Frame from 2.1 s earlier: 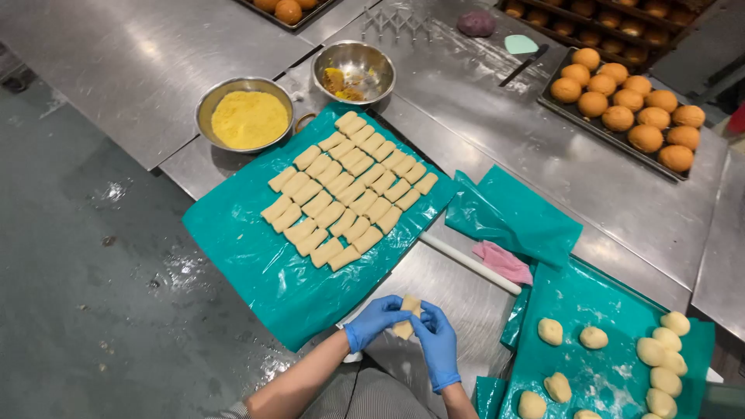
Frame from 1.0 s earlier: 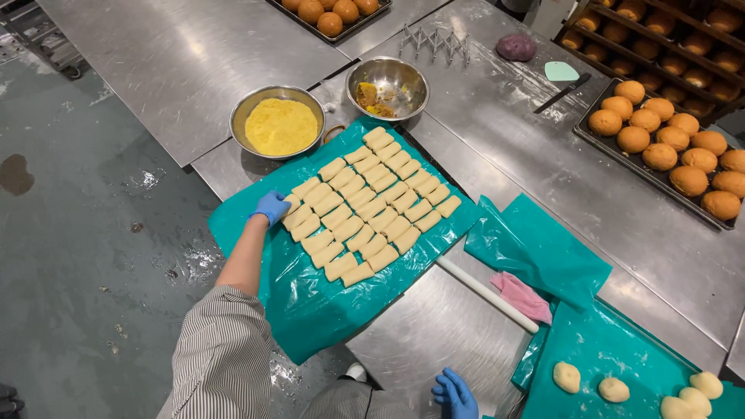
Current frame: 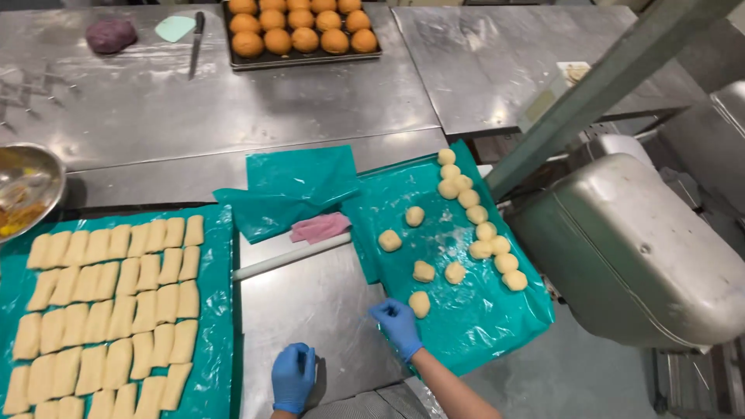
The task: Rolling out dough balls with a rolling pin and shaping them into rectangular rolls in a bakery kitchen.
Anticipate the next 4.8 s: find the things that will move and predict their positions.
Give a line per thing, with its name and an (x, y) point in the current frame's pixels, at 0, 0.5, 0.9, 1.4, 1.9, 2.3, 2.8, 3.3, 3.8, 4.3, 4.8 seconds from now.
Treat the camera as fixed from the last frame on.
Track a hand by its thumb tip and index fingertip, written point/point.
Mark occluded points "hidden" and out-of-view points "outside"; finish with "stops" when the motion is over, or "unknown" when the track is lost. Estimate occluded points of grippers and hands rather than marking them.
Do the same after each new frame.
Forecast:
pale dough piece: (448, 189) (448, 189) (451, 189) (455, 189) (326, 342) (320, 350) hidden hidden hidden hidden hidden
left hand: (309, 352)/(303, 353) (319, 348)/(313, 359) (322, 347)/(313, 357) (323, 348)/(316, 359) (315, 335)/(326, 326) (322, 342)/(313, 335) (339, 347)/(335, 329) (341, 356)/(336, 334) (339, 348)/(334, 326) (349, 339)/(347, 329) (345, 334)/(343, 317)
right hand: (374, 311)/(376, 314) (469, 223)/(473, 215) (448, 192)/(443, 187) (455, 192)/(451, 184) (333, 352)/(321, 332) (324, 362)/(328, 337) (372, 289)/(377, 271) (460, 220)/(477, 200) (467, 200)/(474, 183) (440, 174)/(449, 170) (392, 190)/(395, 167)

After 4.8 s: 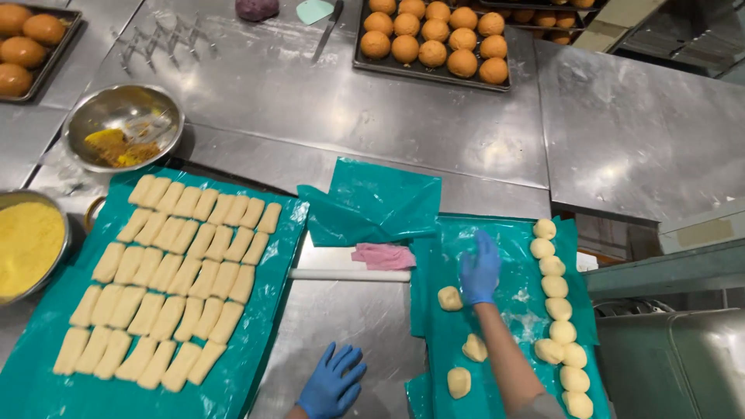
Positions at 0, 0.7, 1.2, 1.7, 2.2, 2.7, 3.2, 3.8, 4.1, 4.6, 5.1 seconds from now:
white rolling pin: (349, 275) (334, 304) (318, 395) (330, 349) (323, 332) (326, 373) (321, 416) (329, 322) (331, 295) stops
pale dough piece: hidden hidden (322, 380) (324, 362) (321, 369) (323, 375) (326, 367) (323, 370) (326, 373) (322, 388) (321, 393)
left hand: (358, 385)/(363, 364) (347, 400)/(348, 368) (299, 404)/(304, 376) (312, 321)/(297, 292) (306, 292)/(304, 283) (311, 330)/(302, 301) (300, 418)/(295, 385) (323, 311)/(314, 284) (329, 334)/(332, 309) (326, 362)/(328, 332) (320, 384)/(321, 353)
right hand: (464, 254)/(478, 233) (358, 341)/(363, 321) (350, 415)/(349, 394) (351, 329)/(359, 299) (341, 345)/(329, 326) (349, 349)/(356, 318) outside/(344, 402) (354, 308)/(365, 281) (339, 336)/(341, 313) (331, 355)/(337, 328) (327, 379)/(330, 350)

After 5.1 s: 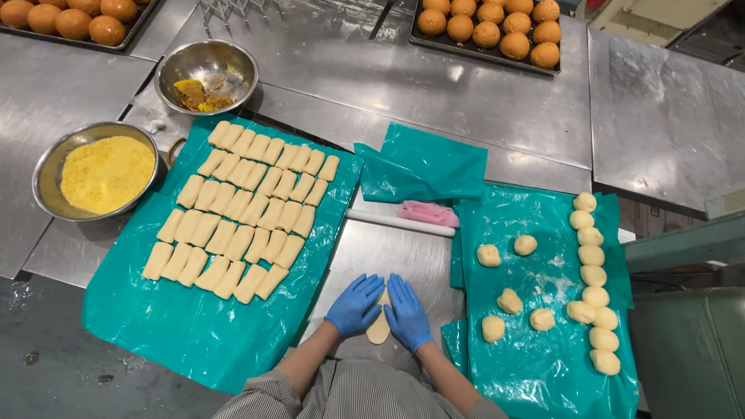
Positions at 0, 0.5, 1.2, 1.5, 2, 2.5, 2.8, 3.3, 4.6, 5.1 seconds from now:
pale dough piece: (380, 318) (381, 319) (380, 313) (382, 309) (381, 309) (364, 323) (333, 330) (249, 308) (241, 323) (241, 323)
left hand: (380, 309)/(382, 284) (375, 357)/(372, 299) (380, 333)/(372, 284) (383, 325)/(381, 288) (380, 315)/(378, 284) (369, 334)/(365, 306) (334, 325)/(342, 319) (246, 310)/(240, 302) (319, 270)/(320, 258) (369, 284)/(371, 272)
right hand: (387, 305)/(391, 280) (377, 352)/(394, 307) (379, 326)/(400, 292) (383, 320)/(393, 290) (384, 318)/(389, 293) (374, 331)/(372, 319) (341, 334)/(330, 322) (360, 332)/(359, 313) (569, 307)/(589, 306) (594, 305)/(603, 289)

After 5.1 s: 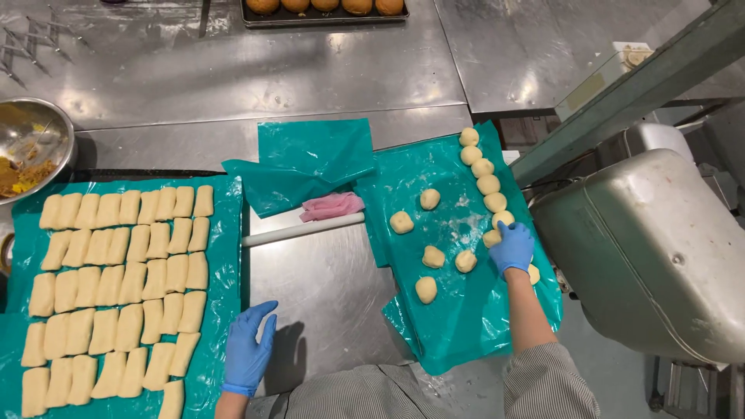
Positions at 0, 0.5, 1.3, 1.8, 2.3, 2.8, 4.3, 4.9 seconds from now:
white rolling pin: (304, 229) (304, 229) (304, 229) (304, 229) (297, 249) (308, 280) (315, 304) (326, 343)
pale dough piece: (492, 239) (454, 247) (315, 320) (314, 321) (313, 323) (311, 324) (308, 304) (313, 313)
left hand: (273, 318)/(273, 303) (290, 325)/(289, 311) (311, 325)/(300, 315) (327, 328)/(320, 306) (331, 325)/(331, 304) (301, 319)/(296, 300) (284, 286)/(264, 264) (295, 346)/(275, 319)
right hand: (499, 238)/(501, 220) (449, 255)/(462, 240) (329, 320)/(322, 298) (318, 263)/(310, 243) (314, 257)/(310, 241) (330, 292)/(329, 279) (329, 276)/(328, 265) (336, 346)/(338, 314)

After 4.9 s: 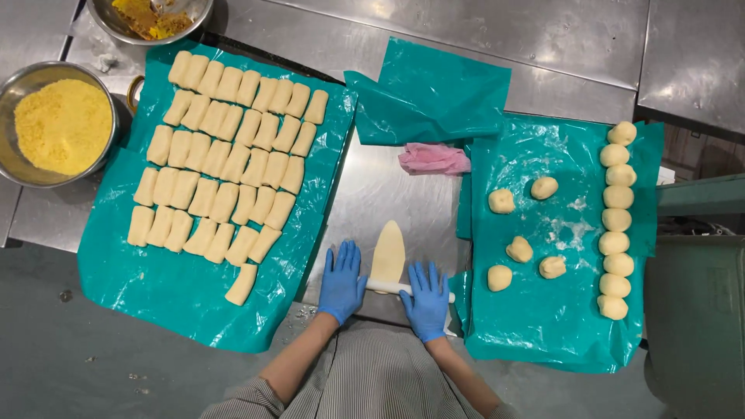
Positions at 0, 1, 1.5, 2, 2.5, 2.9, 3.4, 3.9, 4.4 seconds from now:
white rolling pin: (392, 287) (427, 224) stops
pale dough piece: (388, 256) (388, 283) (386, 285) (383, 285) (381, 281) (385, 277) (385, 272) (383, 273) (383, 296)
left hand: (365, 279)/(355, 249) (392, 260)/(396, 237) (386, 273)/(389, 248) (378, 323)/(379, 274) (382, 303)/(377, 262) (382, 286)/(376, 251) (386, 273)/(380, 238) (381, 277)/(378, 246) (380, 305)/(381, 289)
right hand: (401, 294)/(413, 267) (414, 257)/(415, 237) (400, 269)/(399, 251) (382, 312)/(392, 274) (382, 297)/(399, 263) (390, 277)/(409, 249) (389, 273)/(403, 243) (389, 277)/(394, 255) (387, 295)/(387, 285)

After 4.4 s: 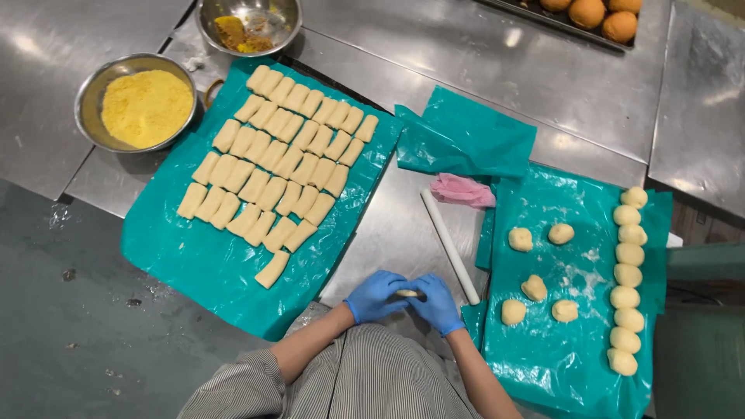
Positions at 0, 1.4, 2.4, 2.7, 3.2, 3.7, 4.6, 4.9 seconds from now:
pale dough piece: (409, 293) (257, 263) (267, 262) stops
round dough ball: (629, 319) (629, 319) (629, 319) (629, 319) (692, 301) (675, 343) (534, 299) (484, 299)
round dough ball: (625, 340) (625, 340) (625, 340) (657, 356) (659, 353) (661, 351) (517, 288) (467, 271)
round dough ball: (623, 362) (623, 362) (623, 362) (639, 361) (658, 360) (696, 345) (543, 304) (568, 327)
left hand: (405, 301)/(409, 285) (258, 260)/(257, 254) (282, 230)/(275, 221) (405, 267)/(411, 259) (409, 270)/(413, 263) (409, 271)/(413, 263) (488, 315)/(501, 285) (462, 275)/(470, 264)
right hand: (409, 298)/(410, 288) (408, 310)/(410, 286) (491, 293)/(504, 279) (646, 346)/(670, 358) (619, 307)/(662, 307) (696, 350)/(695, 349) (510, 292)/(528, 287) (542, 320)/(588, 327)

